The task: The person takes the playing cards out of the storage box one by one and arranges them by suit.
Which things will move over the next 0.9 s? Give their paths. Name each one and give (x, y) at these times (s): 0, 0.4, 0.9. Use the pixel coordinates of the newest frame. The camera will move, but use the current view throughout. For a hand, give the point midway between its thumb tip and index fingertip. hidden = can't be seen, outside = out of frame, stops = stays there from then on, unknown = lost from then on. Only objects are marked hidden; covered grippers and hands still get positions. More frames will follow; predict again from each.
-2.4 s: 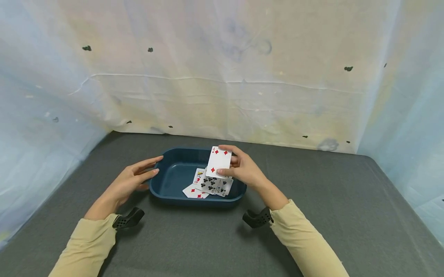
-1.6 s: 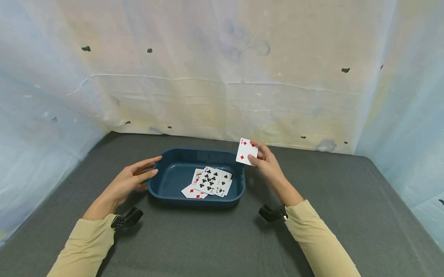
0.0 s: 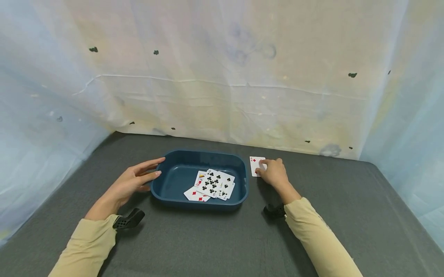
right hand: (257, 164) (240, 151) (208, 161)

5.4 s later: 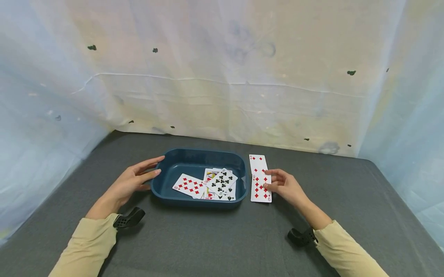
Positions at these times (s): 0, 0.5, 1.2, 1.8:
right hand: (262, 180) (258, 186) (250, 167) (212, 161)

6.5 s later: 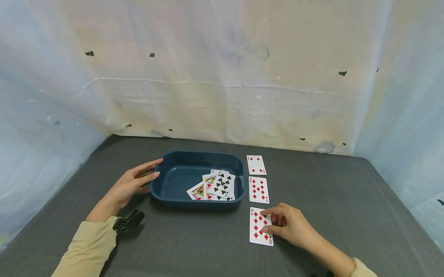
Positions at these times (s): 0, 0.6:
right hand: (259, 222) (239, 185)

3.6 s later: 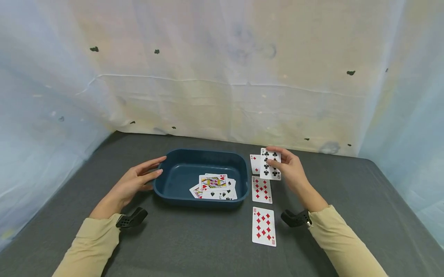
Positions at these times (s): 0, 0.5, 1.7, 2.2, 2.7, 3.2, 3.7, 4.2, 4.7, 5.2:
ten of clubs card: (271, 164) (281, 165) stops
queen of hearts card: (213, 183) (213, 183) (213, 183) (213, 183) (213, 183) (213, 182) (207, 185) (184, 178) stops
king of hearts card: hidden hidden hidden hidden hidden hidden hidden (226, 193) (221, 194) (213, 194)
spades number card: (216, 194) (216, 194) (216, 194) (216, 194) (216, 194) (216, 194) (213, 191) (208, 188) (192, 188) (192, 188)
right hand: (265, 155) (277, 159) (276, 154) (247, 149) (221, 156) (211, 177) (212, 184) (202, 172) (208, 183) (211, 181)

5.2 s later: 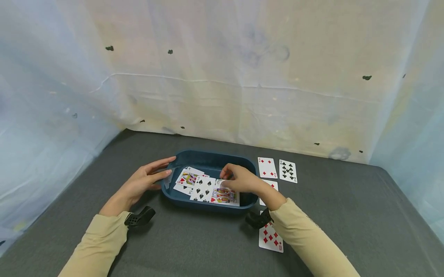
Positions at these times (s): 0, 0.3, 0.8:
six of clubs card: (223, 185) (223, 182) (239, 168)
right hand: (218, 183) (220, 178) (233, 158)

